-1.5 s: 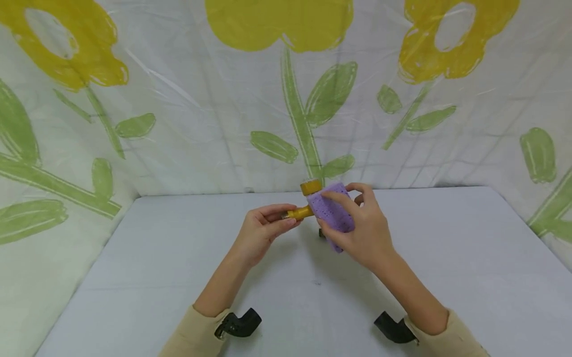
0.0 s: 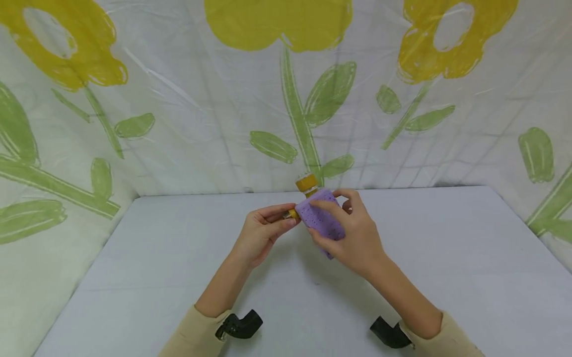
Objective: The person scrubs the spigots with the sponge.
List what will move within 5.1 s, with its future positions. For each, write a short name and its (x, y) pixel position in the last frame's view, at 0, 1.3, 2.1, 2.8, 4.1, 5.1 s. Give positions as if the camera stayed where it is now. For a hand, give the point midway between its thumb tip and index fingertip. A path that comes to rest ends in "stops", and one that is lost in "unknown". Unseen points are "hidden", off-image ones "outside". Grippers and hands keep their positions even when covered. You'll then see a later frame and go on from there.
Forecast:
yellow spigot: (307, 187) (298, 210) (294, 209) (296, 210) (293, 212) (288, 215)
purple sponge: (322, 220) (319, 234) (318, 234) (317, 238) (323, 235) (324, 237)
left hand: (292, 215) (285, 199) (285, 201) (284, 201) (281, 202) (278, 202)
right hand: (309, 218) (307, 239) (303, 235) (303, 237) (309, 233) (310, 235)

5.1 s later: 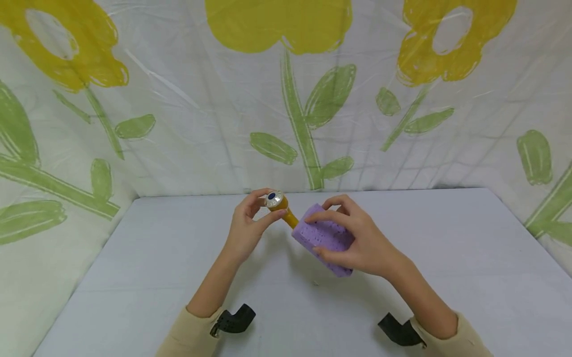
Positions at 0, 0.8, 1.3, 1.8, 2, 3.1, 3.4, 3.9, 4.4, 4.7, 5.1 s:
yellow spigot: (288, 216) (292, 221) (291, 221) (294, 223) (295, 224) (298, 223) (298, 224) (294, 226) (292, 211) stops
purple sponge: (324, 238) (340, 219) (337, 222) (340, 219) (339, 219) (343, 216) (333, 219) (322, 223) (319, 225) stops
right hand: (310, 236) (329, 211) (329, 205) (333, 204) (331, 206) (328, 212) (318, 220) (309, 226) (306, 230) stops

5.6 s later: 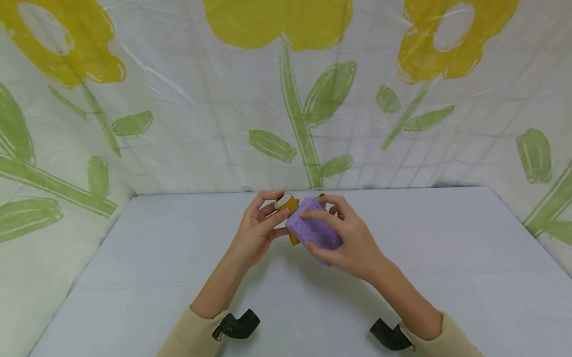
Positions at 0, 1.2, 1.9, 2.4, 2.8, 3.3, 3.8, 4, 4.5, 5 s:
yellow spigot: (291, 207) (295, 209) (295, 211) (295, 212) (295, 220) (296, 224) (292, 224) (292, 223) (292, 224) (293, 220)
purple sponge: (315, 227) (318, 230) (321, 232) (321, 232) (325, 228) (327, 230) (326, 230) (330, 227) (332, 227) (333, 223)
left hand: (280, 206) (282, 206) (286, 209) (287, 210) (288, 211) (291, 213) (287, 210) (285, 207) (287, 203) (281, 199)
right hand: (302, 232) (305, 229) (308, 228) (306, 228) (311, 227) (313, 232) (312, 231) (315, 229) (315, 230) (320, 221)

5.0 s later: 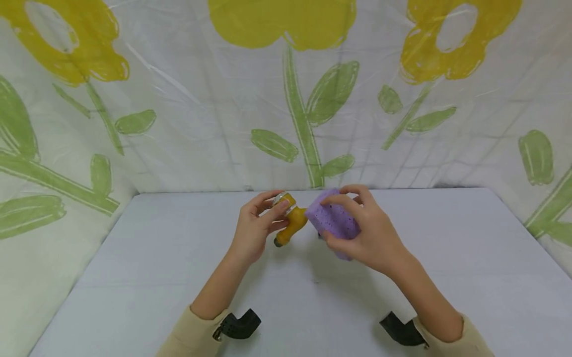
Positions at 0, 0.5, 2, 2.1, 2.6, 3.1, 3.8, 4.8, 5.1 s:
yellow spigot: (295, 219) (305, 214) (308, 213) (309, 212) (300, 204) (301, 206) (302, 205) stops
purple sponge: (334, 222) (328, 216) (332, 213) (335, 211) (321, 223) (320, 224) (321, 224) (319, 236) (320, 231)
right hand: (321, 220) (329, 200) (336, 196) (338, 195) (321, 209) (320, 211) (321, 211) (316, 223) (319, 217)

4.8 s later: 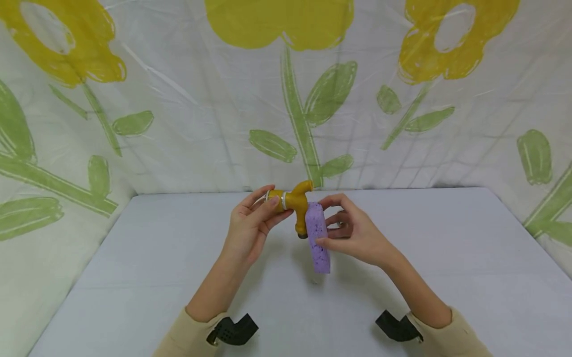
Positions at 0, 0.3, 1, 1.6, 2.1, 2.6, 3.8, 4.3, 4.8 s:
yellow spigot: (298, 202) (299, 202) (297, 200) (294, 197) (295, 198) (295, 198) (298, 224) (303, 226) (300, 220)
purple sponge: (317, 237) (319, 232) (321, 240) (318, 229) (320, 225) (322, 223) (317, 229) (321, 224) (318, 221)
left hand: (273, 194) (275, 194) (270, 194) (269, 194) (269, 194) (269, 193) (285, 204) (294, 206) (295, 207)
right hand: (315, 223) (318, 218) (318, 222) (319, 214) (321, 209) (324, 206) (313, 211) (318, 207) (321, 204)

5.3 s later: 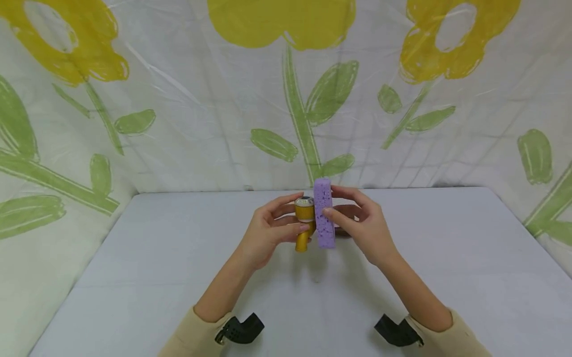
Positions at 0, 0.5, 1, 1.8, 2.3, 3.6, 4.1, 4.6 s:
yellow spigot: (305, 220) (303, 218) (299, 216) (305, 224) (307, 227) (305, 223) (303, 221) (292, 217)
purple sponge: (324, 213) (323, 211) (317, 209) (322, 202) (326, 200) (329, 200) (330, 199) (326, 203)
left hand: (300, 210) (296, 209) (293, 206) (298, 210) (300, 212) (295, 209) (292, 206) (281, 198)

